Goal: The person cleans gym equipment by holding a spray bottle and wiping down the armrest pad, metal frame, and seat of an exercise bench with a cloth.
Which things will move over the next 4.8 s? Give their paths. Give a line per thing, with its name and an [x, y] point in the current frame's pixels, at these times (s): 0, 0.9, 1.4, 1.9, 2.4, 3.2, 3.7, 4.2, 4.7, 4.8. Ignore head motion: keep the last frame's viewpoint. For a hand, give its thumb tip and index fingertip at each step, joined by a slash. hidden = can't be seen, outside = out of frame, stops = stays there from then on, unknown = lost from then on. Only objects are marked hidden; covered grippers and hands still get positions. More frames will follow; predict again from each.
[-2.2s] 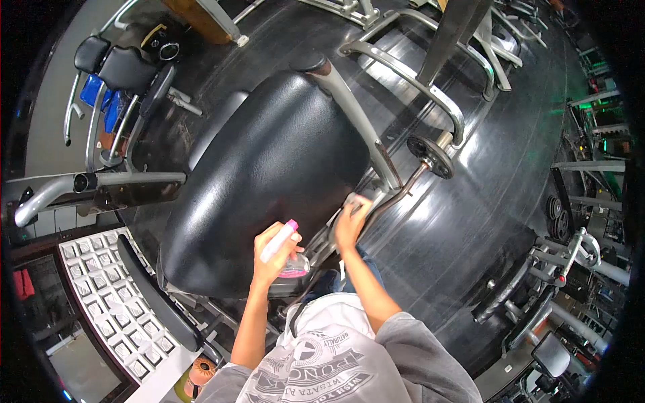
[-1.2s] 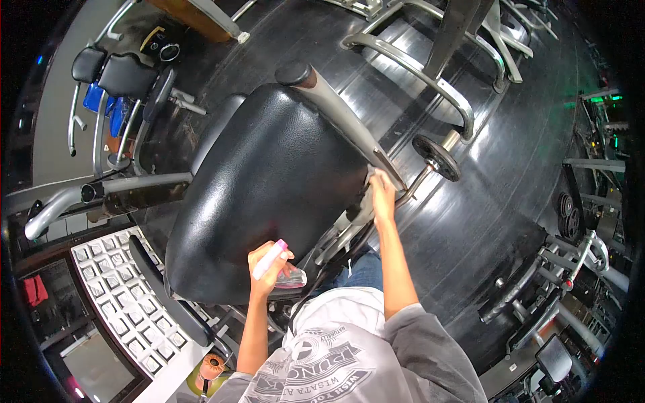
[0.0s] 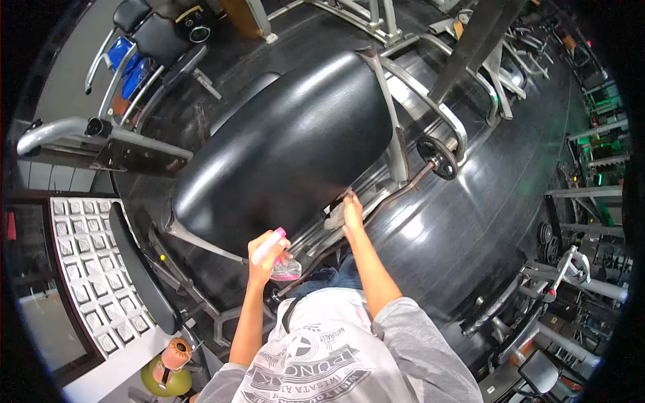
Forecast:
clear spray bottle with pink nozzle: [280, 260] [275, 292] [283, 270] [333, 128] [348, 102] [348, 91] stops
grey cleaning cloth: [337, 214] [376, 257] [391, 213] [430, 96] [416, 70] [344, 46] [351, 49] [346, 45] [372, 57] [377, 66]
left hand: [282, 239]/[286, 240] [275, 271]/[281, 266] [291, 240]/[294, 242] [344, 63]/[346, 79] [351, 45]/[352, 59] [350, 58]/[350, 67] stops
right hand: [343, 193]/[343, 185] [396, 237]/[397, 224] [419, 184]/[425, 171] [442, 66]/[427, 57] [412, 41]/[399, 38] [338, 49]/[335, 47] [345, 53]/[344, 49] [339, 45]/[338, 43] [364, 57]/[362, 50] [371, 68]/[365, 55]

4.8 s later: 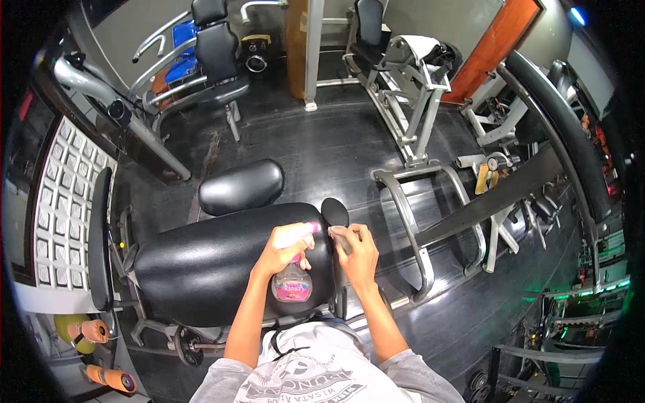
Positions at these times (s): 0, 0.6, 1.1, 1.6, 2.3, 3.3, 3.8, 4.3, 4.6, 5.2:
clear spray bottle with pink nozzle: [292, 270] [296, 270] [300, 308] [297, 309] [296, 309] [307, 323] [302, 327] stops
grey cleaning cloth: [343, 243] [341, 254] [341, 284] [342, 288] [349, 305] [306, 347] [323, 327] [331, 304] [320, 290] [320, 293]
left hand: [311, 239]/[313, 238] [310, 234]/[318, 229] [319, 283]/[324, 282] [315, 293]/[314, 295] [311, 292]/[313, 295] [323, 318]/[312, 319] [319, 316]/[312, 318] [306, 320]/[305, 321] [305, 322]/[303, 322] [308, 324]/[300, 320]
right hand: [337, 241]/[337, 228] [337, 253]/[338, 242] [338, 282]/[338, 274] [339, 288]/[339, 280] [347, 299]/[352, 294] [310, 350]/[321, 346] [320, 326]/[331, 324] [331, 298]/[338, 300] [333, 292]/[329, 286] [330, 296]/[329, 290]

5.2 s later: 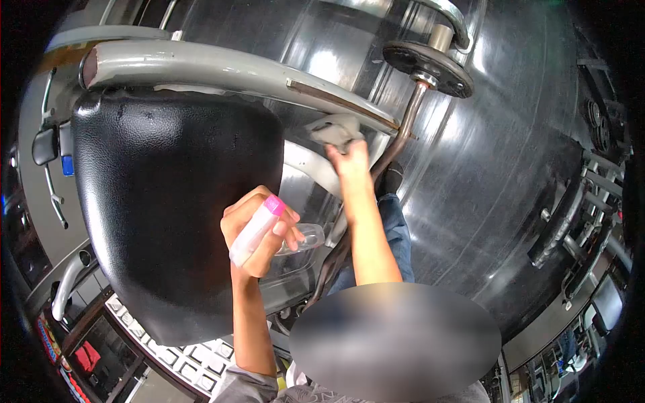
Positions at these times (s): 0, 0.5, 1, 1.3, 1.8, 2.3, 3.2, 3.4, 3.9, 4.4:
clear spray bottle with pink nozzle: [280, 234] [281, 231] [284, 232] [283, 230] [285, 228] [280, 226] [287, 218] [289, 218] [275, 263] [166, 189]
grey cleaning cloth: [336, 131] [338, 128] [325, 130] [354, 131] [354, 135] [359, 137] [350, 167] [395, 191] [447, 241] [330, 16]
left hand: [284, 221]/[287, 219] [289, 216]/[295, 215] [291, 217]/[295, 216] [291, 216]/[295, 216] [298, 218]/[298, 211] [298, 218]/[297, 211] [302, 202]/[298, 203] [304, 199]/[305, 201] [259, 216]/[270, 221] [116, 100]/[138, 126]
right hand: [351, 122]/[342, 116] [368, 123]/[360, 117] [361, 118]/[367, 122] [373, 123]/[372, 118] [365, 121]/[359, 114] [370, 123]/[362, 114] [367, 139]/[356, 131] [419, 172]/[404, 160] [483, 194]/[461, 169] outside

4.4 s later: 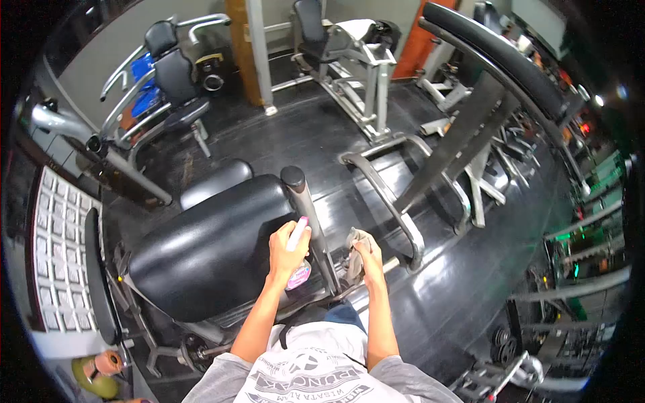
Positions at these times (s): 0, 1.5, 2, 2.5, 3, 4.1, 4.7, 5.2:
clear spray bottle with pink nozzle: [298, 260] [300, 233] [301, 233] [302, 230] [302, 232] [310, 259] stops
grey cleaning cloth: [356, 252] [309, 186] [304, 179] [302, 189] [317, 219] [329, 239] [333, 244] [333, 245]
left hand: [308, 227]/[303, 237] [299, 206]/[299, 215] [298, 209]/[299, 219] [300, 210]/[301, 219] [298, 207]/[299, 215] [315, 241]/[315, 247] stops
right hand: [354, 239]/[354, 230] [303, 181]/[303, 175] [297, 176]/[293, 173] [294, 184]/[290, 183] [310, 213]/[309, 210] [323, 236]/[322, 231] stops

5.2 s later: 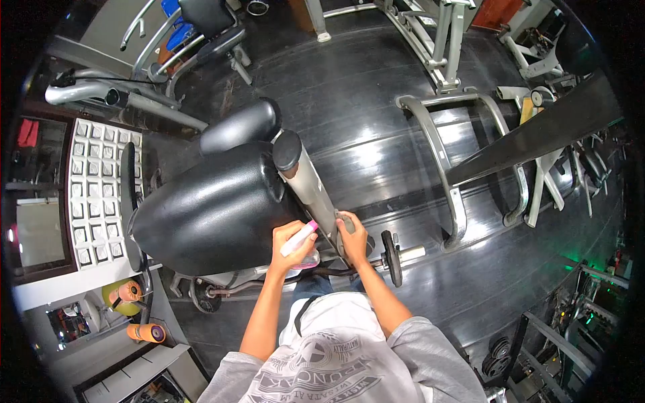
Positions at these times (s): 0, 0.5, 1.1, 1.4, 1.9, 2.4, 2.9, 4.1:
clear spray bottle with pink nozzle: [304, 250] [303, 248] [304, 246] [302, 245] [306, 248] [323, 269] [322, 268] [327, 269]
grey cleaning cloth: [347, 224] [343, 210] [346, 220] [342, 213] [345, 231] [350, 253] [353, 253] [356, 244]
left hand: [315, 233]/[310, 235] [315, 234]/[312, 237] [314, 232]/[313, 236] [313, 232]/[311, 235] [318, 234]/[315, 235] [333, 255]/[332, 257] [328, 258]/[329, 260] [335, 267]/[334, 267]
right hand: [338, 216]/[340, 209] [334, 203]/[335, 195] [338, 210]/[339, 202] [335, 208]/[337, 201] [341, 225]/[344, 216] [347, 246]/[350, 239] [349, 248]/[352, 242] [352, 235]/[351, 231]

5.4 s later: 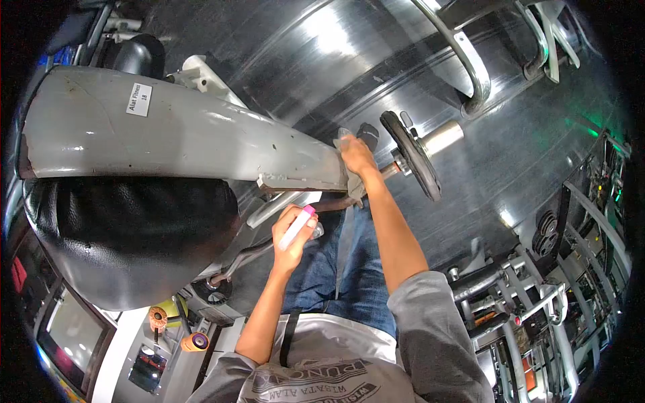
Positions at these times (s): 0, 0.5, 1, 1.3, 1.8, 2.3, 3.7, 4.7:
clear spray bottle with pink nozzle: [304, 228] [303, 231] [285, 258] [276, 291] [360, 363] [546, 322] hidden [65, 94]
grey cleaning cloth: [351, 171] [351, 170] [359, 212] [431, 270] [541, 261] [580, 256] hidden [97, 3]
left hand: [314, 218]/[314, 218] [314, 221]/[314, 220] [303, 252]/[301, 246] [299, 284]/[300, 282] [404, 357]/[404, 340] [587, 297]/[589, 277] unknown
right hand: [343, 143]/[344, 139] [341, 141]/[344, 138] [365, 174]/[354, 160] [466, 236]/[453, 211] [585, 238]/[569, 212] [601, 247]/[599, 217] unknown

